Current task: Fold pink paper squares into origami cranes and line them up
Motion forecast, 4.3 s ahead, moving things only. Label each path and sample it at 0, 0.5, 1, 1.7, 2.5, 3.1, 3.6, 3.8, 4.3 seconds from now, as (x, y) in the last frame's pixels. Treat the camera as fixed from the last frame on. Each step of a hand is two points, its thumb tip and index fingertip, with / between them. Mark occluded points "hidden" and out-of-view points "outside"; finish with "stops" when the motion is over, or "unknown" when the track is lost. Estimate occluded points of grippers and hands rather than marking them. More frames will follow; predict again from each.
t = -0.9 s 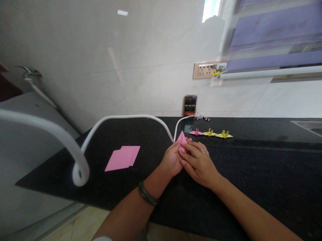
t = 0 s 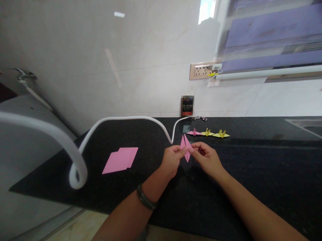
left hand: (187, 149)/(188, 151) (189, 149)/(189, 151) (187, 149)/(187, 153) (187, 151)/(185, 153) (187, 148)/(188, 149) (182, 142)/(189, 154) stops
right hand: (191, 150)/(190, 149) (192, 150)/(194, 155) (192, 148)/(192, 154) (191, 151)/(192, 156) (192, 150)/(190, 150) (192, 149)/(191, 152) (194, 150)/(195, 146) (191, 155)/(189, 151) (191, 153)/(187, 152)

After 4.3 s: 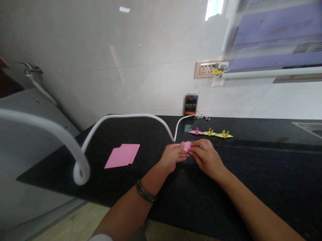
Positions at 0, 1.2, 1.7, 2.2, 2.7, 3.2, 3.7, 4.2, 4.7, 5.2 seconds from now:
left hand: (184, 142)/(189, 148) (189, 147)/(190, 145) (188, 146)/(189, 148) (191, 148)/(192, 150) (191, 149)/(192, 149) (190, 148)/(192, 147) (191, 149)/(191, 147) stops
right hand: (193, 153)/(188, 151) (195, 146)/(199, 139) (191, 149)/(191, 150) (191, 150)/(190, 151) (198, 145)/(194, 144) (194, 149)/(193, 146) (194, 150)/(194, 149) (194, 149)/(194, 150) (194, 151)/(192, 152) (192, 151)/(190, 153)

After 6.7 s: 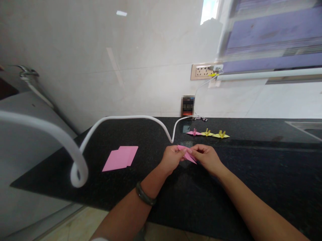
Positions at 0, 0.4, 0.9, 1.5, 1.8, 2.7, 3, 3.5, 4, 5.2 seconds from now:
left hand: (188, 149)/(190, 151) (189, 151)/(189, 151) (186, 148)/(186, 150) (184, 145)/(186, 153) (178, 142)/(186, 147) (189, 151)/(188, 151) stops
right hand: (190, 151)/(190, 155) (190, 152)/(191, 156) (189, 153)/(190, 159) (191, 153)/(188, 141) (190, 152)/(186, 152) (193, 153)/(188, 151) (195, 154)/(188, 153) (193, 151)/(189, 148) (192, 152)/(189, 152) (193, 151)/(191, 155)

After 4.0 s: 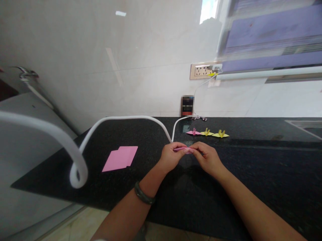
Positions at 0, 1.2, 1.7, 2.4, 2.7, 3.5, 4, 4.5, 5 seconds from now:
left hand: (188, 150)/(187, 148) (188, 150)/(188, 152) (185, 147)/(182, 141) (189, 153)/(187, 147) (190, 151)/(185, 146) (189, 152)/(184, 149) (189, 153)/(190, 152) stops
right hand: (191, 151)/(189, 152) (192, 151)/(191, 154) (194, 146)/(195, 142) (191, 151)/(187, 151) (191, 151)/(189, 153) (191, 150)/(190, 153) (190, 152)/(188, 152) (191, 151)/(189, 153) (193, 147)/(191, 144)

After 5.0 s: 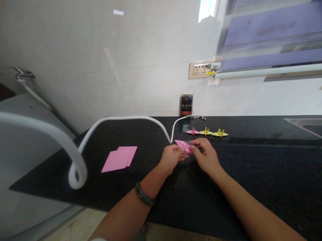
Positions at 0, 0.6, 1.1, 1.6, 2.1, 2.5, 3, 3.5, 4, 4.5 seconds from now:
left hand: (187, 148)/(187, 151) (185, 147)/(184, 144) (185, 150)/(187, 148) (186, 150)/(187, 149) (185, 150)/(187, 150) (185, 150)/(186, 150) (187, 151)/(187, 150) (187, 150)/(186, 149) (186, 150)/(186, 152) (187, 149)/(185, 148)
right hand: (193, 147)/(190, 143) (190, 148)/(188, 149) (191, 150)/(190, 140) (191, 149)/(189, 149) (190, 150)/(187, 148) (191, 150)/(188, 151) (191, 151)/(189, 153) stops

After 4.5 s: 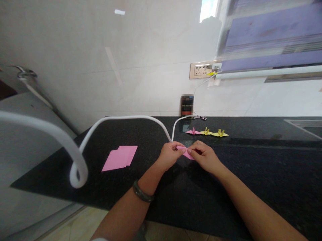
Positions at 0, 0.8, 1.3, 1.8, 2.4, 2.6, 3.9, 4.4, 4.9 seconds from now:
partly folded pink origami paper: (186, 152) (185, 147) (188, 146) (186, 144) (186, 144) (186, 144) (185, 145) (187, 145) (187, 142)
right hand: (191, 151)/(188, 153) (190, 148)/(190, 148) (191, 148)/(190, 150) (190, 150)/(187, 150) (190, 150)/(185, 148) (189, 151)/(185, 148) (190, 151)/(186, 149) stops

